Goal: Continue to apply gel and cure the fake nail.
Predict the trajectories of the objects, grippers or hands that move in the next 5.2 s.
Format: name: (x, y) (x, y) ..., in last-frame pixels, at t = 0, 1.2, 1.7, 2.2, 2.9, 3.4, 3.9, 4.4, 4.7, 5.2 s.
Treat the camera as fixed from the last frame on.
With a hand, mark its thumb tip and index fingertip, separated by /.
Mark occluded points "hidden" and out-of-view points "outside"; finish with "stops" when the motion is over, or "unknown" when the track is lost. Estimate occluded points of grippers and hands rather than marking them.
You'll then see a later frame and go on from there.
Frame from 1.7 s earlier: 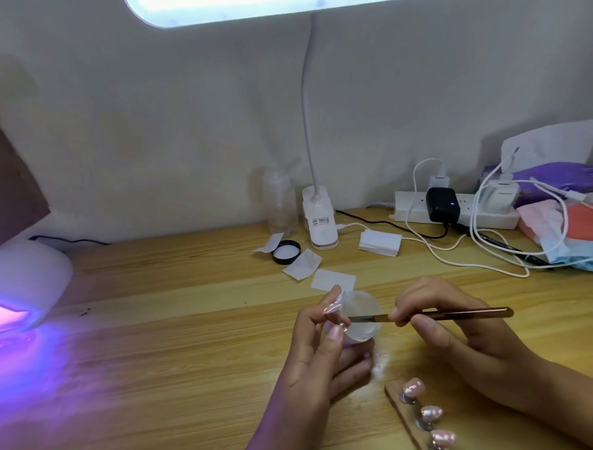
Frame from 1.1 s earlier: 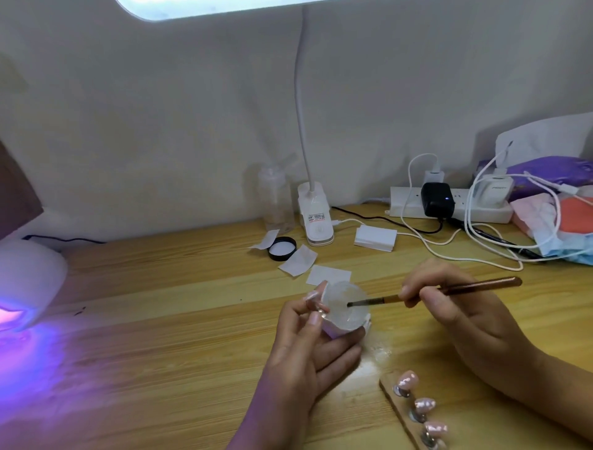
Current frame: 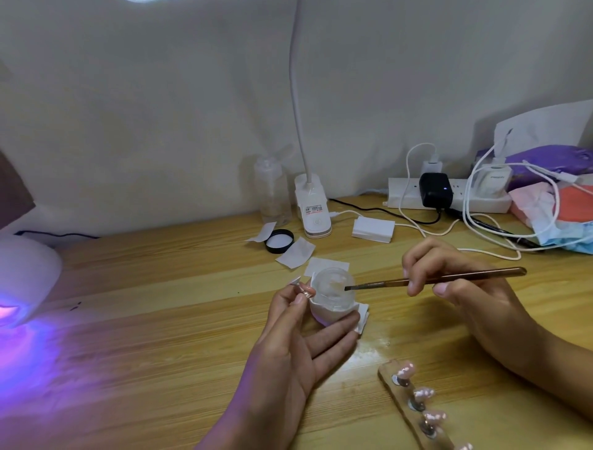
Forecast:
brown-handled nail brush: (435, 278) (431, 267) (429, 275) (438, 264) (428, 273) (427, 264) (423, 273) (424, 269) (423, 275) (425, 256)
pink fake nail on metal stand: (298, 283) (364, 326) (367, 326) (355, 316) (357, 320) (355, 324) (361, 326) (369, 325) (368, 326) (380, 339)
left hand: (312, 297)/(320, 289) (367, 344)/(372, 332) (372, 349)/(370, 332) (370, 347)/(363, 331) (374, 347)/(367, 335) (361, 341)/(368, 330) (365, 342)/(376, 333) (370, 343)/(378, 331) (371, 346)/(373, 340) (378, 359)/(378, 354)
right hand: (430, 286)/(410, 294) (433, 268)/(428, 264) (427, 277)/(425, 276) (437, 264)/(427, 263) (428, 277)/(413, 276) (424, 260)/(415, 263) (418, 264)/(411, 274) (425, 256)/(409, 263) (424, 258)/(415, 273) (429, 245)/(403, 247)

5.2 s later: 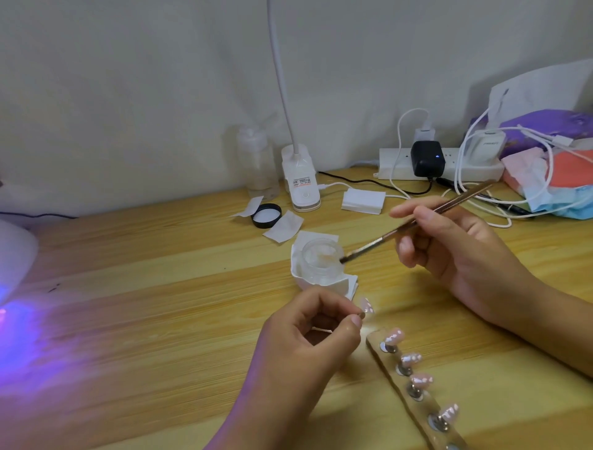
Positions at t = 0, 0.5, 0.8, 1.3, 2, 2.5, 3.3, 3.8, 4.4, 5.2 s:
brown-handled nail brush: (415, 222) (408, 232) (405, 239) (405, 242) (407, 238) (408, 240) (416, 222) (407, 236) (408, 226) (408, 238)
pink fake nail on metal stand: (367, 307) (371, 303) (369, 305) (371, 312) (374, 316) (372, 315) (358, 292) (361, 296) (361, 296) (353, 297)
left hand: (365, 327)/(365, 322) (365, 320)/(370, 309) (366, 322)/(372, 312) (366, 325)/(370, 321) (369, 327)/(375, 327) (367, 326)/(374, 324) (355, 311)/(362, 301) (362, 312)/(362, 304) (364, 314)/(364, 311) (363, 309)/(363, 309)
right hand: (419, 209)/(392, 213) (410, 221)/(401, 233) (406, 229)/(394, 237) (404, 236)/(395, 242) (403, 232)/(396, 239) (406, 235)/(400, 242) (417, 219)/(404, 212) (407, 233)/(402, 227) (408, 228)/(399, 218) (407, 242)/(403, 230)

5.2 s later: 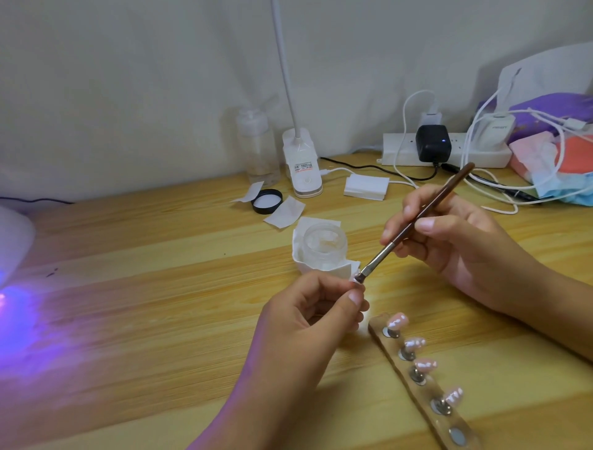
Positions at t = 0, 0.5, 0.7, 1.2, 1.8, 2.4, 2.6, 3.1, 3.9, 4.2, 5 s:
brown-handled nail brush: (414, 222) (425, 218) (427, 217) (431, 204) (404, 224) (426, 228) (423, 243) (436, 204) (429, 212) (439, 211) (420, 221)
pink fake nail on metal stand: (357, 282) (356, 279) (357, 279) (300, 246) (303, 248) (331, 261) (331, 259) (319, 253) (300, 249) (294, 249) (362, 278)
clear gel jar wrapped in paper: (323, 246) (323, 246) (323, 246) (323, 246) (332, 249) (354, 257) (353, 257) (341, 250) (324, 250) stops
left hand: (366, 294)/(366, 294) (359, 297)/(368, 293) (359, 297)/(368, 293) (306, 260)/(311, 251) (303, 253)/(320, 251) (337, 257)/(348, 268) (333, 271)/(346, 272) (316, 264)/(337, 257) (299, 252)/(317, 262) (292, 253)/(311, 253) (360, 291)/(363, 286)
right hand: (412, 226)/(409, 214) (419, 223)/(413, 215) (420, 224)/(414, 217) (423, 207)/(422, 206) (406, 229)/(379, 223) (412, 235)/(390, 233) (409, 245)/(382, 248) (438, 203)/(420, 205) (436, 220)/(410, 215) (445, 218)/(423, 218) (426, 207)/(418, 212)

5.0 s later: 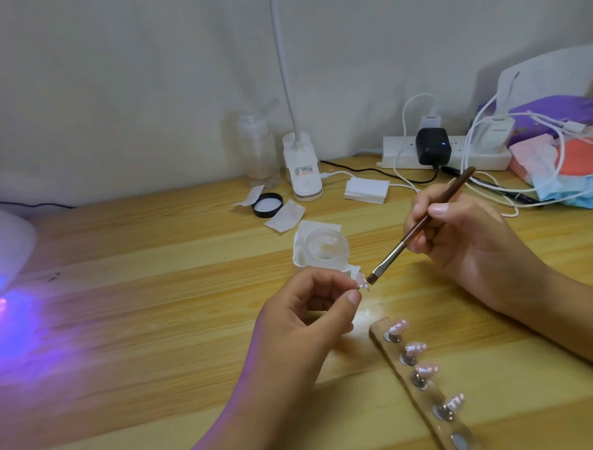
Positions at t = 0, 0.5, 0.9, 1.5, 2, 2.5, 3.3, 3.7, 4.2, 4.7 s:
brown-handled nail brush: (421, 225) (419, 227) (422, 224) (414, 227) (417, 226) (419, 220) (425, 222) (423, 207) (411, 220) (411, 226)
pink fake nail on metal stand: (362, 282) (362, 287) (367, 290) (367, 290) (357, 282) (354, 278) (350, 280) (357, 281) (357, 283) (360, 293)
right hand: (426, 211)/(419, 216) (419, 217)/(413, 220) (422, 210)/(420, 215) (418, 211)/(412, 219) (422, 211)/(412, 217) (424, 209)/(417, 214) (430, 213)/(412, 220) (426, 201)/(415, 202) (417, 217)/(403, 217) (413, 220)/(405, 225)

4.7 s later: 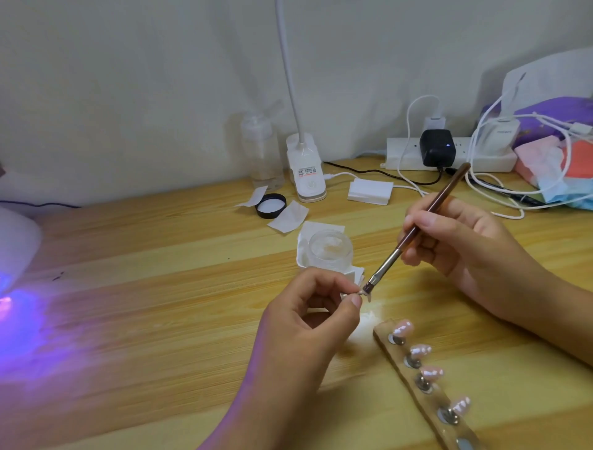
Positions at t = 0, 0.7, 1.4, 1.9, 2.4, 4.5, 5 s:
brown-handled nail brush: (416, 227) (426, 209) (419, 214) (423, 228) (422, 225) hidden hidden
pink fake nail on metal stand: (364, 294) (362, 281) (358, 280) (354, 284) (358, 285) hidden hidden
right hand: (418, 221)/(410, 226) (422, 202)/(412, 206) (418, 208)/(408, 212) (424, 233)/(417, 231) (418, 232)/(409, 228) unknown

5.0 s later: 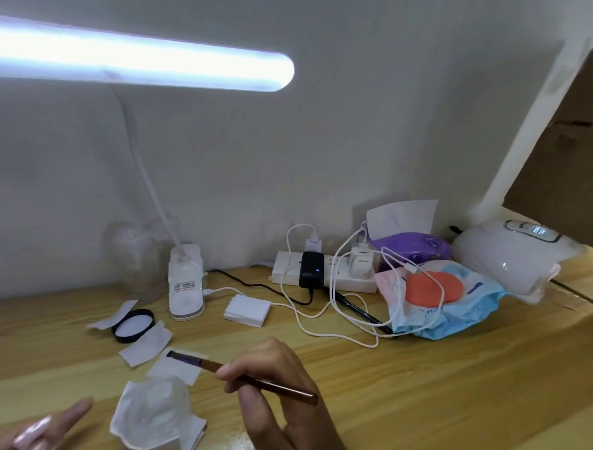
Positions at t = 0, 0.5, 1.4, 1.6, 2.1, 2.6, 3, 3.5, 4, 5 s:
brown-handled nail brush: hidden (238, 390) (241, 396) (262, 374) (261, 344) (260, 345) (238, 377) (230, 375) (224, 395) (222, 399)
pink fake nail on metal stand: hidden (74, 427) (92, 444) (84, 432) (73, 430) (79, 437) outside outside outside outside
clear gel jar wrapped in paper: (156, 412) (156, 412) (138, 432) (135, 428) (129, 426) stops

